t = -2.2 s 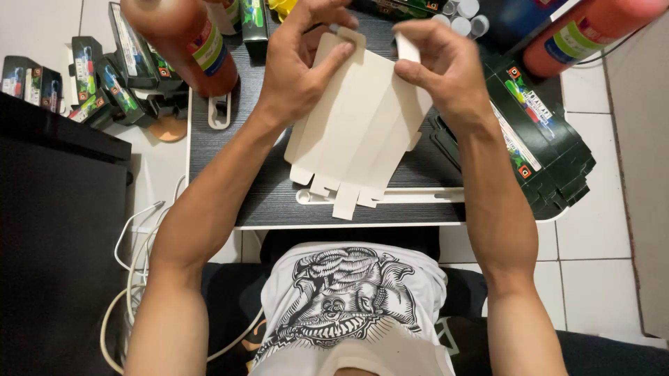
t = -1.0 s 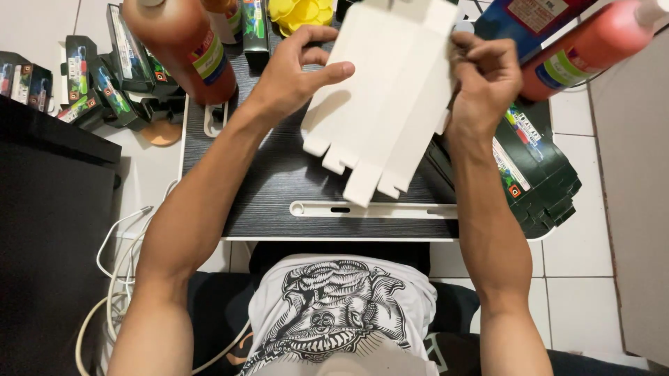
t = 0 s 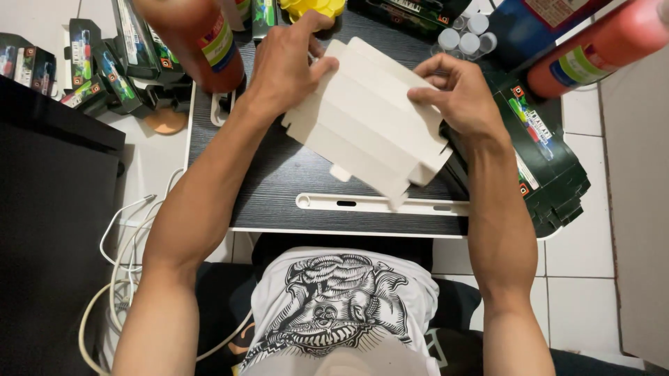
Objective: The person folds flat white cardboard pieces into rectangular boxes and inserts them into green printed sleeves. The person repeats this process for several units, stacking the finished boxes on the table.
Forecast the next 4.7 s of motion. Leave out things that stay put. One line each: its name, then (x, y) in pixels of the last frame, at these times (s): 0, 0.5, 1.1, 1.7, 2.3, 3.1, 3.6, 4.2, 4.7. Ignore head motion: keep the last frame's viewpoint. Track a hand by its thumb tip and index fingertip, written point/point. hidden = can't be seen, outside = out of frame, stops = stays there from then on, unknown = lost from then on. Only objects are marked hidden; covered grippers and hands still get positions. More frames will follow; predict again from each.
green printed cardboard box blank with white inside: (368, 119) (366, 140) (358, 130) (358, 131) (360, 129) (366, 128) (364, 123) stops
left hand: (334, 61)/(328, 26) (364, 67)/(362, 67) (367, 89)/(372, 65) (366, 93)/(366, 76) (370, 94)/(361, 72) (372, 97)/(376, 65) (377, 71)/(375, 42) (376, 56)/(367, 57) (375, 61)/(375, 57)
right hand: (407, 95)/(415, 81) (382, 106)/(389, 89) (383, 89)/(401, 63) (386, 92)/(375, 68) (386, 78)/(378, 65) (380, 81)/(399, 44) (389, 68)/(395, 49) (379, 57)/(385, 60) (387, 53)/(394, 43)

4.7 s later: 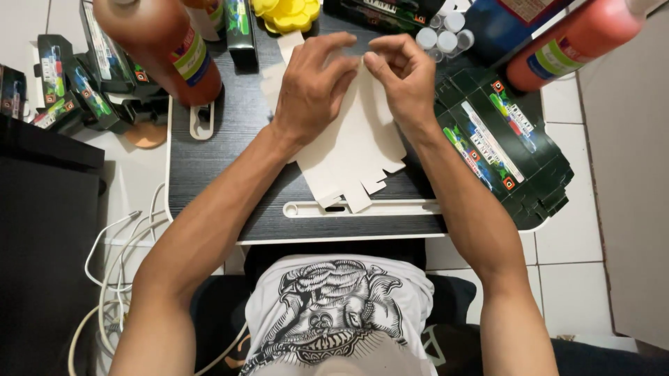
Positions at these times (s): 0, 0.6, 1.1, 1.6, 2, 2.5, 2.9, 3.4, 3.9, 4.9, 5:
green printed cardboard box blank with white inside: (345, 131) (345, 124) (345, 127) (348, 128) (351, 126) (354, 124) (355, 125) (358, 126) (357, 123) (359, 125) (353, 127)
left hand: (353, 67)/(353, 63) (343, 62)/(331, 57) (352, 68)/(339, 64) (351, 62)/(334, 72) (345, 66)/(339, 45) (348, 66)/(339, 34) (357, 77)/(347, 62) (360, 67)/(348, 68) (364, 68)/(356, 55) (335, 64)/(341, 56) (320, 67)/(334, 61)
right hand: (365, 57)/(372, 47) (374, 55)/(385, 33) (351, 66)/(355, 63) (361, 66)/(364, 66) (358, 70)/(383, 24) (366, 75)/(385, 10) (376, 59)/(389, 11) (371, 63)/(393, 15) (375, 61)/(394, 20) (382, 53)/(388, 47) (388, 55)/(391, 41)

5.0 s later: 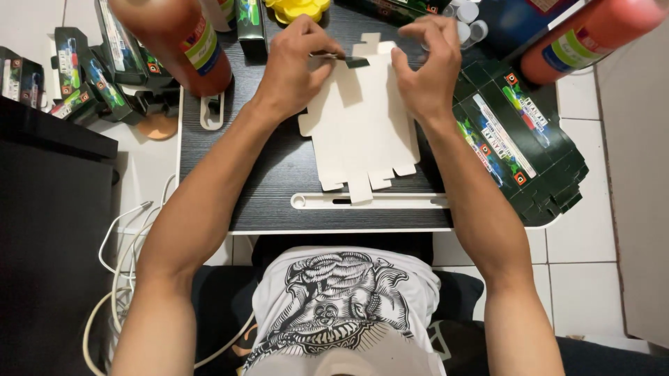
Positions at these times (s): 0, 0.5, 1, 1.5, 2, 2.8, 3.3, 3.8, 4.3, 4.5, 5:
green printed cardboard box blank with white inside: (361, 119) (354, 126) (351, 126) (352, 128) (352, 129) (351, 112) (390, 100) (382, 107) (371, 122) (369, 116) (365, 125)
left hand: (329, 58)/(343, 52) (324, 82)/(337, 77) (325, 77)/(332, 73) (326, 79)/(333, 71) (311, 88)/(321, 76) (301, 26)/(304, 4) (355, 55)/(350, 6) (332, 60)/(326, 16) (337, 75)/(321, 23) (335, 80)/(329, 27) (339, 72)/(335, 42)
right hand: (398, 46)/(401, 32) (376, 87)/(344, 75) (367, 84)/(344, 71) (356, 79)/(347, 76) (358, 84)/(344, 75) (345, 99)/(364, 95) (401, 79)/(410, 39) (401, 51)/(386, 49) (388, 98)/(378, 69) (378, 79)/(387, 34) (378, 64)/(378, 57)

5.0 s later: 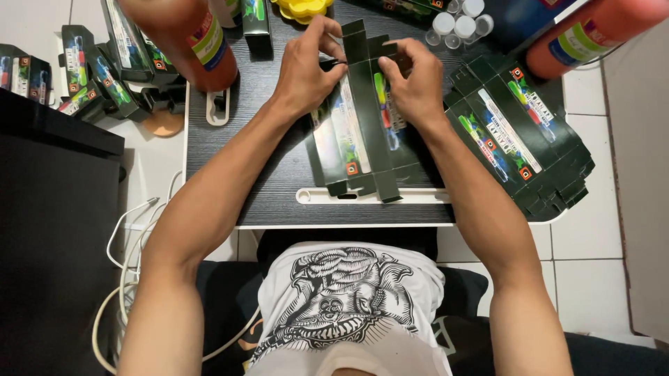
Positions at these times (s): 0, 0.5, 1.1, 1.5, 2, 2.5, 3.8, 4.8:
green printed cardboard box blank with white inside: (369, 120) (373, 138) (378, 139) (381, 141) (382, 142) (381, 129) (373, 91) (348, 61)
left hand: (343, 67)/(339, 37) (350, 87)/(357, 75) (354, 75)/(354, 50) (368, 99)/(367, 81) (379, 106)/(377, 74) (357, 75)/(352, 43) (383, 52)/(372, 21) outside
right hand: (382, 60)/(382, 52) (391, 74)/(386, 65) (397, 87)/(377, 78) (403, 89)/(380, 77) (391, 94)/(378, 66) (392, 57)/(398, 55) (378, 50)/(387, 24) (342, 73)/(366, 30)

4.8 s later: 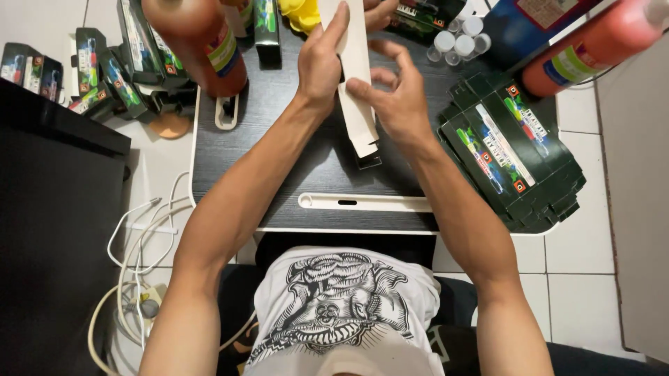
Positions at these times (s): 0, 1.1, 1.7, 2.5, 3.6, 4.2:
green printed cardboard box blank with white inside: (353, 73) (338, 65) (369, 54) (395, 42) (375, 88) (384, 107)
left hand: (343, 5)/(384, 1) outside/(341, 11) (364, 5)/(346, 5) (386, 44)/(402, 36) (345, 59)/(349, 30) (391, 58)/(389, 21)
right hand: (347, 84)/(371, 45) (350, 99)/(345, 102) (383, 52)/(391, 33) (383, 59)/(374, 54) (411, 59)/(414, 21) (412, 43)/(410, 44)

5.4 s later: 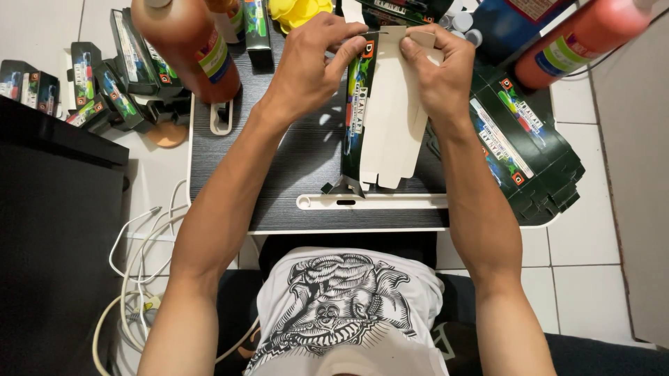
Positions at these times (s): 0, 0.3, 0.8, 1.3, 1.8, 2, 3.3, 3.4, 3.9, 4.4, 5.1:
green printed cardboard box blank with white inside: (383, 107) (382, 109) (383, 111) (386, 114) (377, 118) (371, 116) (370, 121) (365, 122) (356, 131) (358, 134) (348, 138)
left hand: (362, 39)/(367, 28) (358, 40)/(363, 36) (358, 41)/(360, 46) (378, 41)/(371, 12) (372, 38)/(381, 23) (365, 32)/(375, 33) (355, 40)/(364, 56) (352, 38)/(358, 55) (358, 44)/(371, 60) (361, 48)/(362, 71) (364, 56)/(361, 57)
right hand: (403, 40)/(403, 39) (400, 42)/(400, 42) (399, 42)/(399, 43) (394, 45)/(397, 44) (394, 42)/(400, 41) (396, 41)/(396, 42) (388, 41)/(399, 21) (383, 43)/(386, 35) (373, 66)/(375, 56) (370, 62)/(376, 63) (376, 69)/(378, 76)

